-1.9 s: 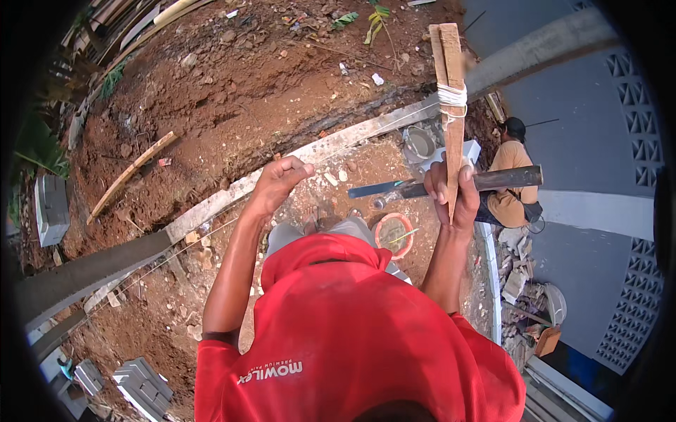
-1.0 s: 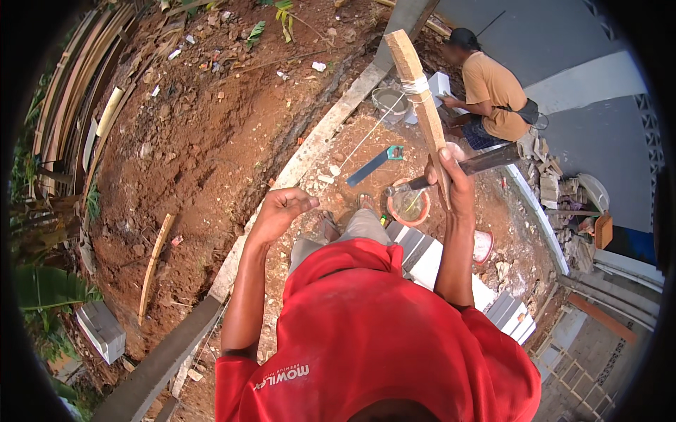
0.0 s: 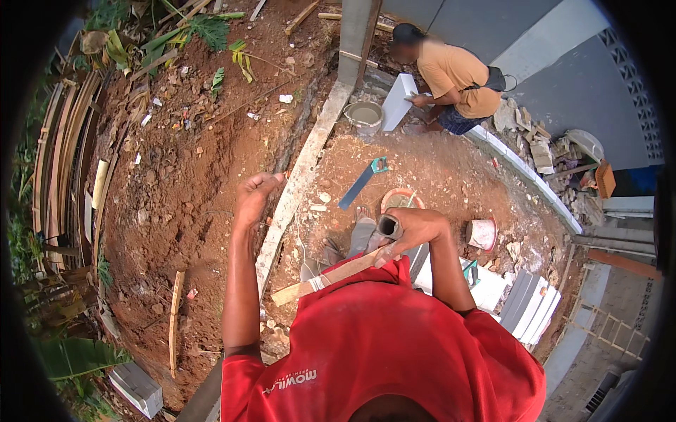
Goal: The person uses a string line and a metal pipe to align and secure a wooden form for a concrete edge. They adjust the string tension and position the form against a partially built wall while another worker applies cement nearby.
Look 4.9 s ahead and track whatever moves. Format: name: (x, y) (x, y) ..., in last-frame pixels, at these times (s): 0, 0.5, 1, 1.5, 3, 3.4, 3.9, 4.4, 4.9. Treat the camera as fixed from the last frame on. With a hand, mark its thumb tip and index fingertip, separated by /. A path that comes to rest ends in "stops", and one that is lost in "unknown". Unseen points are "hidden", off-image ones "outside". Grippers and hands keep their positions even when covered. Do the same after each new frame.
wooden stakes wound with string: (333, 276) (393, 106) (372, 207) (446, 113) (415, 193) (438, 120) (487, 103) (427, 145) (481, 102)
hammer with metal pipe handle: (387, 230) (441, 132) (401, 179) (494, 140) (476, 160) (472, 140) (509, 147) (448, 152) (504, 152)
white string line: (298, 234) (370, 144) (332, 145) (398, 129) (388, 136) (400, 115) (431, 99) (392, 106) (424, 95)
left hand: (280, 177)/(280, 185) (341, 205)/(338, 208) (300, 129)/(300, 137) (361, 151)/(359, 155) (372, 94)/(369, 98) (366, 92)/(365, 98) (377, 101)/(376, 104) (370, 76)/(366, 82) (372, 108)/(368, 116)
right hand: (379, 262)/(379, 248) (417, 133)/(416, 136) (416, 202)/(411, 196) (476, 140)/(466, 141) (464, 181)/(455, 180) (455, 141)/(453, 145) (497, 130)/(488, 131) (446, 164)/(451, 171) (492, 135)/(485, 134)

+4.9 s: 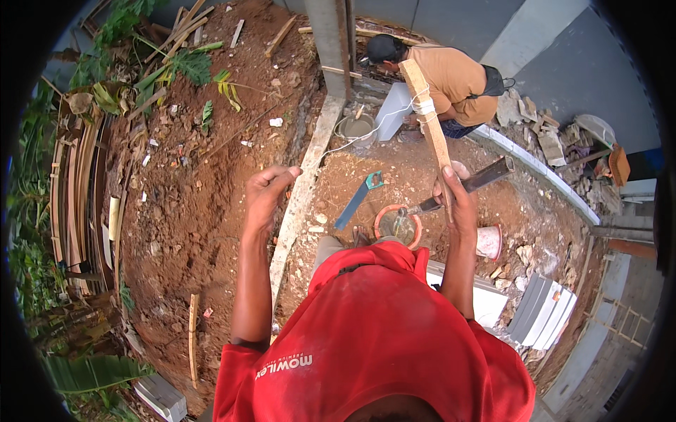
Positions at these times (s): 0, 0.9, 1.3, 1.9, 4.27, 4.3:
wooden stakes wound with string: (432, 129) (372, 163) (323, 216) (322, 253) (371, 169) (372, 167)
hammer with metal pipe handle: (465, 186) (423, 184) (384, 218) (397, 257) (445, 195) (446, 193)
white string line: (354, 140) (316, 158) (267, 173) (268, 218) (314, 174) (315, 172)
left hand: (296, 170)/(295, 179) (276, 168)/(277, 170) (227, 138)/(227, 150) (242, 171)/(241, 182) (283, 161)/(280, 173) (284, 159)/(281, 172)
right hand: (447, 169)/(442, 165) (393, 191)/(397, 196) (356, 239)/(364, 225) (369, 275)/(365, 251) (417, 208)/(410, 196) (418, 208)/(411, 195)

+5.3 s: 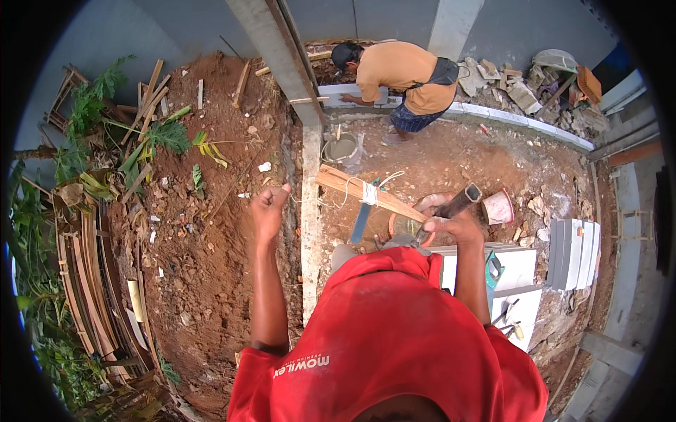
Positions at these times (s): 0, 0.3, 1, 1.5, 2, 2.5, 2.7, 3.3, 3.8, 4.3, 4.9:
wooden stakes wound with string: (374, 195) (374, 213) (353, 247) (347, 271) (352, 233) (364, 205) (369, 204) (372, 192) (371, 181) (358, 189) (344, 288)
hammer with metal pipe handle: (452, 209) (447, 226) (431, 242) (428, 251) (390, 236) (427, 222) (433, 223) (442, 226) (443, 222) (433, 222) (430, 260)
white string line: (322, 204) (316, 215) (293, 226) (296, 233) (291, 201) (291, 208) (297, 214) (329, 194) (336, 193) (331, 191) (319, 286)
left hand: (287, 187)/(287, 197) (287, 193)/(287, 205) (274, 200)/(275, 210) (275, 181)/(275, 193) (239, 172)/(242, 185) (249, 185)/(250, 197) (263, 188)/(259, 204) (302, 193)/(300, 193) (321, 201)/(317, 204) (316, 203)/(314, 207) (299, 167)/(292, 175)
right hand: (425, 228)/(414, 213) (421, 248)/(414, 232) (406, 271)/(399, 253) (405, 284)/(393, 267) (381, 254)/(390, 245) (393, 243)/(397, 225) (397, 243)/(401, 224) (397, 242)/(404, 216) (397, 235)/(402, 210) (388, 237)/(392, 213) (401, 291)/(390, 270)

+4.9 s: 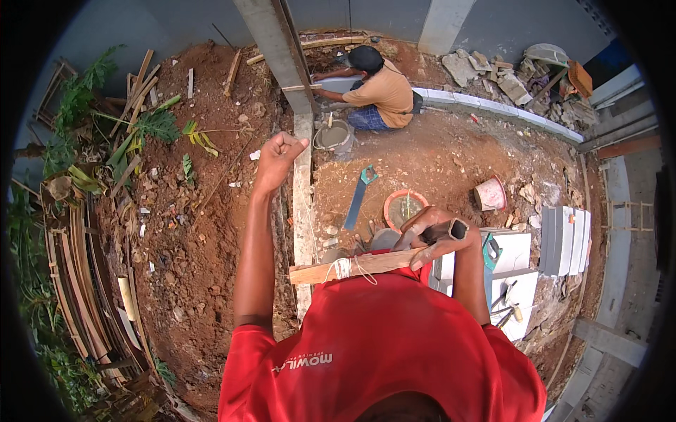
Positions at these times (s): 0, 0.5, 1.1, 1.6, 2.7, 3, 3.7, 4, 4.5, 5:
wooden stakes wound with string: (356, 265) (427, 144) (466, 126) (490, 132) (451, 110) (447, 113) (372, 141) (360, 153) (373, 182) (366, 191)
hammer with metal pipe handle: (441, 232) (470, 187) (471, 182) (479, 190) (470, 172) (469, 174) (425, 176) (411, 169) (406, 175) (399, 191)
white string line: (330, 264) (341, 167) (359, 165) (377, 173) (348, 179) (349, 166) (308, 223) (309, 220) (322, 218) (316, 218)
left hand: (304, 143)/(297, 151) (279, 199)/(277, 200) (279, 227)/(277, 232) (282, 223)/(282, 227) (296, 202)/(299, 206) (294, 168)/(295, 169) (294, 162)/(295, 159) (294, 161)/(294, 160) (308, 164)/(309, 162) (297, 160)/(298, 160)
right hand: (414, 264)/(402, 244) (442, 177)/(443, 171) (472, 151)/(469, 158) (492, 157)/(488, 167) (464, 137)/(464, 147) (463, 140)/(465, 151) (402, 162)/(405, 166) (384, 166)/(387, 164) (385, 188)/(389, 180) (376, 198)/(380, 193)

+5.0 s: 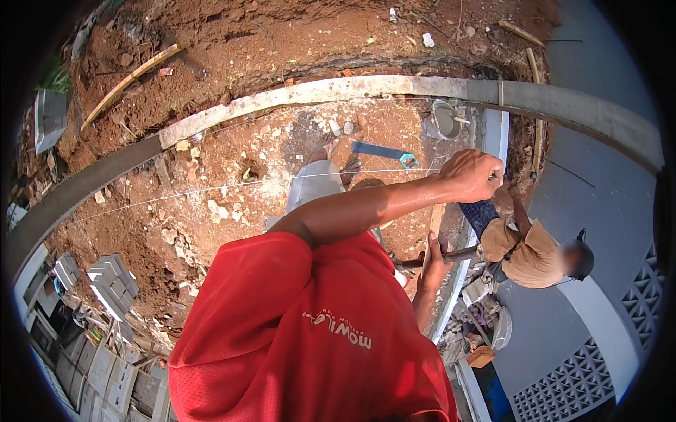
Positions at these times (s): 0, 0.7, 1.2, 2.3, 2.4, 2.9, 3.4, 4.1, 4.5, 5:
wooden stakes wound with string: (436, 222) (423, 216) (422, 213) (422, 218) (422, 217) (421, 217) (417, 217) (414, 216) stops
hammer with metal pipe handle: (438, 260) (431, 253) (434, 245) (432, 250) (433, 250) (430, 251) (426, 251) (423, 250) stops
white string line: (412, 170) (413, 165) (410, 162) (419, 161) stops
left hand: (495, 183)/(492, 180) (500, 180)/(501, 177) stops
right hand: (432, 236)/(432, 234) (421, 231)/(422, 228) (421, 226)/(421, 223) (420, 229)/(423, 225) (420, 230)/(422, 226) (418, 231)/(422, 225) (416, 230)/(418, 224) (412, 229)/(415, 225) stops

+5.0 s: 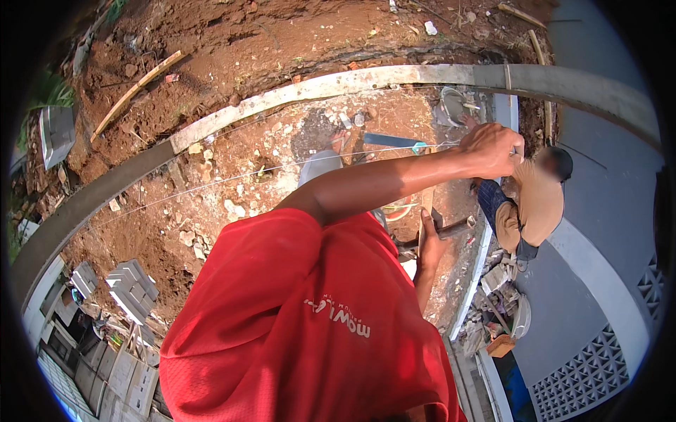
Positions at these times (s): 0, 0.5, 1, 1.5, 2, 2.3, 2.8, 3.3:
wooden stakes wound with string: (427, 200) (426, 199) (433, 203) (463, 206) (497, 223) (510, 224) (536, 164) (544, 149)
hammer with metal pipe handle: (435, 235) (434, 235) (441, 238) (462, 246) (485, 255) (495, 256) (536, 198) (545, 182)
white string line: (431, 146) (434, 146) (420, 137) (472, 168) (500, 174) (510, 174) (532, 120) (540, 114)
left hand: (516, 161)/(513, 158) (512, 161)/(515, 158) (517, 150)/(515, 145) (503, 126)/(498, 121) (494, 128)/(490, 125) (503, 125)/(499, 124) (508, 92)/(505, 92) (526, 91)/(524, 90)
right hand: (426, 213)/(429, 209) (426, 213)/(428, 208) (430, 216)/(432, 214) (456, 225)/(453, 223) (489, 238)/(485, 236) (501, 239)/(495, 236) (533, 182)/(526, 184) (543, 167)/(536, 170)

